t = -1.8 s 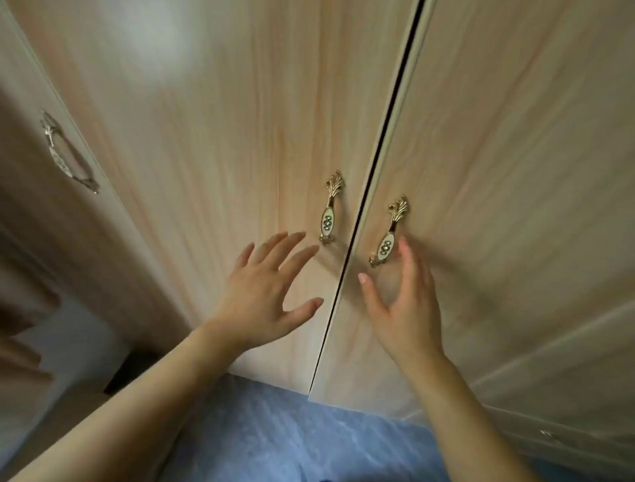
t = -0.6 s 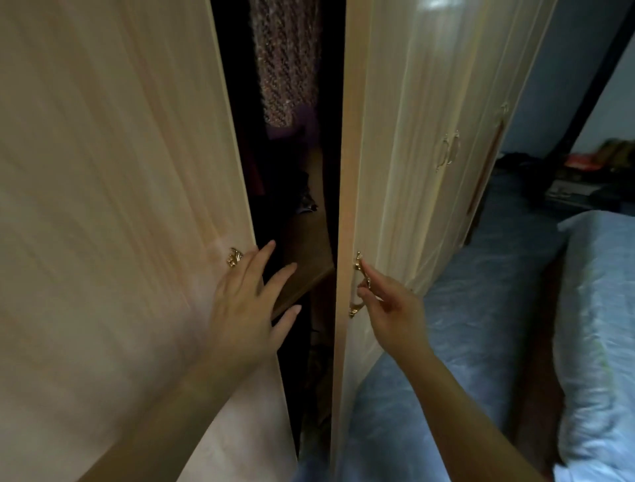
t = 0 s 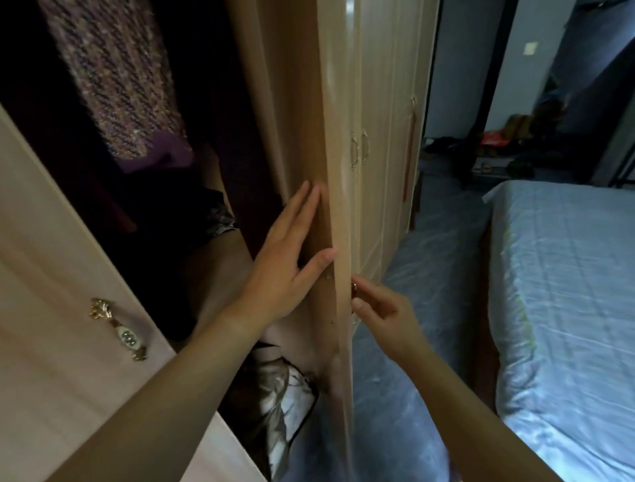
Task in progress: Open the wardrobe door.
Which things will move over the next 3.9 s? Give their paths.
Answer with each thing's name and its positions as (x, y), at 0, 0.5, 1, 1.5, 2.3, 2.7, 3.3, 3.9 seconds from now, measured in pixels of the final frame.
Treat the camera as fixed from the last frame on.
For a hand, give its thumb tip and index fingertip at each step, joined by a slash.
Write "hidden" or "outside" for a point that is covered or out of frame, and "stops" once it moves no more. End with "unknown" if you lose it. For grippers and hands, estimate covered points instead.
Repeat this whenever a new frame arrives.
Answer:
light wooden wardrobe door: (317, 219) (407, 168) (408, 132) (412, 137) (327, 296) stops
light wooden wardrobe door: (69, 338) (69, 338) (69, 338) (69, 338) (69, 338) (69, 338) (26, 295) (64, 310)
left hand: (339, 246)/(315, 181) (463, 202)/(436, 158) (460, 177)/(453, 141) (461, 172)/(450, 142) (344, 337)/(313, 331) (182, 358)/(147, 351) (154, 324)/(135, 310) (175, 383)/(160, 365)
right hand: (349, 300)/(346, 271) (442, 265)/(447, 238) (474, 215)/(483, 186) (472, 214)/(478, 188) (376, 327)/(360, 308) (226, 330)/(205, 313) (146, 286)/(116, 247) (172, 295)/(138, 274)

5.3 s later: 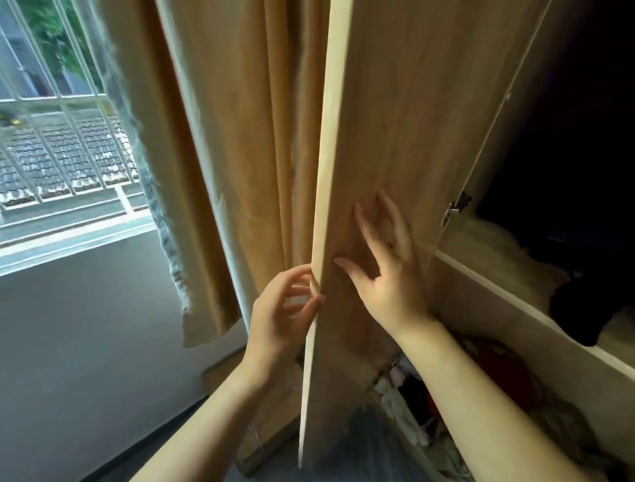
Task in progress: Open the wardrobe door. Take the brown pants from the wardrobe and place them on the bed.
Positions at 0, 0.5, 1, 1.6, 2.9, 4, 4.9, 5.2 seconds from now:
light wooden wardrobe door: (382, 179) (357, 166) (329, 224) (329, 224) hidden hidden hidden hidden
left hand: (324, 297)/(315, 266) (296, 270)/(291, 242) (279, 325)/(288, 277) outside/(394, 457) unknown
right hand: (341, 253)/(362, 204) (310, 234)/(326, 198) (307, 333)/(338, 306) outside unknown

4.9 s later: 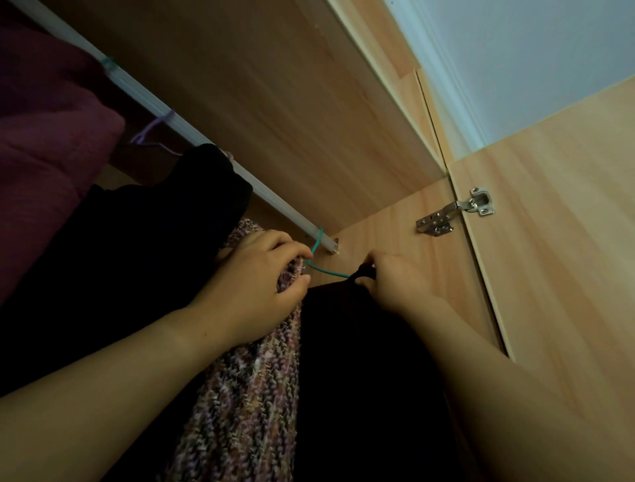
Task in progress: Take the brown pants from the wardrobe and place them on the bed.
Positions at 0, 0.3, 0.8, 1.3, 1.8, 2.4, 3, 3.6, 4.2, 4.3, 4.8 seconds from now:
brown pants on a teal hanger: (367, 388) (367, 373) (356, 352) (352, 358) (358, 355) (431, 369) hidden hidden hidden hidden hidden
purple tweed coat on a pink hanger: (248, 388) (253, 385) (233, 388) (244, 395) (234, 391) (235, 394) outside hidden hidden hidden hidden
left hand: (313, 271)/(316, 252) (311, 284)/(312, 262) (298, 285)/(306, 262) (305, 283)/(313, 248) (295, 293)/(309, 258) (300, 277)/(309, 238) outside/(391, 442) unknown
right hand: (359, 277)/(365, 267) (365, 273)/(366, 260) (378, 246)/(370, 230) (347, 248)/(349, 236) (362, 254)/(362, 248) (426, 236)/(418, 219) outside unknown

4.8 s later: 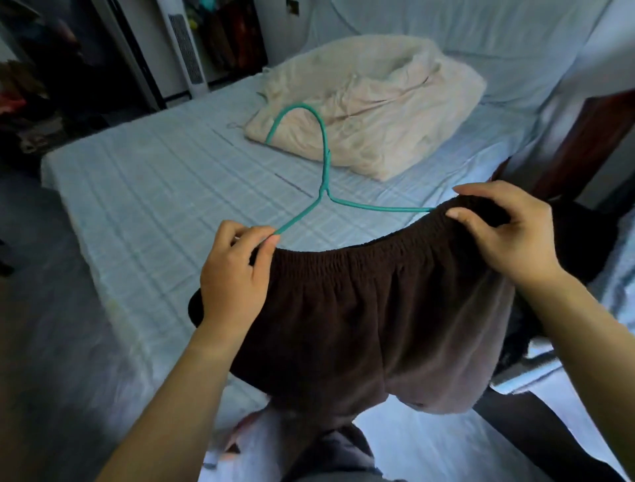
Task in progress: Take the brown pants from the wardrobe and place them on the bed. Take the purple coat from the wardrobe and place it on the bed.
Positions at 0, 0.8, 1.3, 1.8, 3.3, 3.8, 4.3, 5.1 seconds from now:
brown pants on a teal hanger: (372, 323) (317, 178) (299, 191) (289, 181) hidden hidden hidden hidden
left hand: (272, 235)/(272, 232) (250, 152)/(248, 155) (264, 190)/(246, 191) (286, 197)/(267, 208) unknown
right hand: (451, 205)/(457, 188) (329, 128)/(327, 121) (297, 171)/(291, 166) (295, 177)/(282, 186) unknown

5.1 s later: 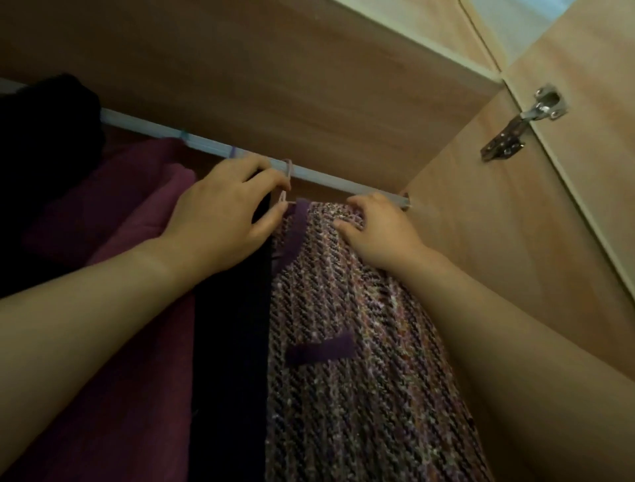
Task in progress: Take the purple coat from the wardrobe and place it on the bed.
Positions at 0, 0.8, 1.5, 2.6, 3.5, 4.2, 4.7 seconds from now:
purple tweed coat on a pink hanger: (357, 348) (340, 326) (356, 313) (507, 440) hidden hidden hidden
black pants on a purple hanger: (233, 358) (230, 330) (228, 322) (289, 409) stops
left hand: (285, 200)/(286, 183) (288, 233)/(295, 215) (279, 234)/(288, 218) (343, 298)/(333, 259) outside/(561, 433) unknown
right hand: (331, 218)/(347, 198) (321, 220)/(328, 216) (367, 206)/(365, 204) (539, 261)/(524, 251) unknown

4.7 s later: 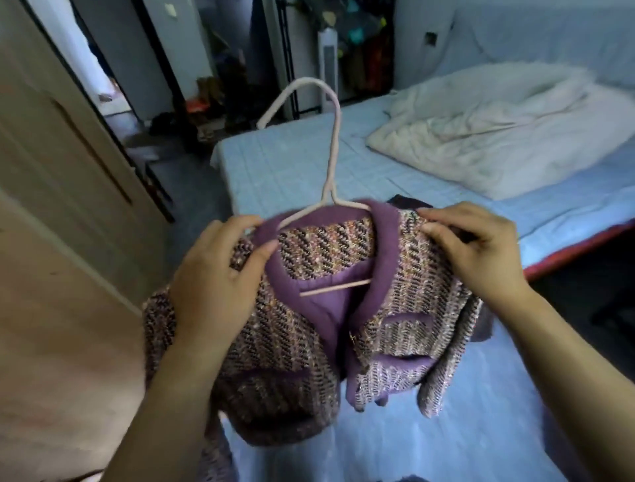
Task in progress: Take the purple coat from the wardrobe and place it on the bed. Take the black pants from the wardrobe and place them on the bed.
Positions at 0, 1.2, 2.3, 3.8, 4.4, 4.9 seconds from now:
purple tweed coat on a pink hanger: (332, 323) (418, 195) (409, 199) hidden hidden hidden
left hand: (273, 241)/(264, 220) (387, 158)/(380, 160) (395, 189)/(369, 199) unknown
right hand: (424, 224)/(422, 211) (448, 147)/(447, 139) (402, 184)/(391, 190) outside unknown

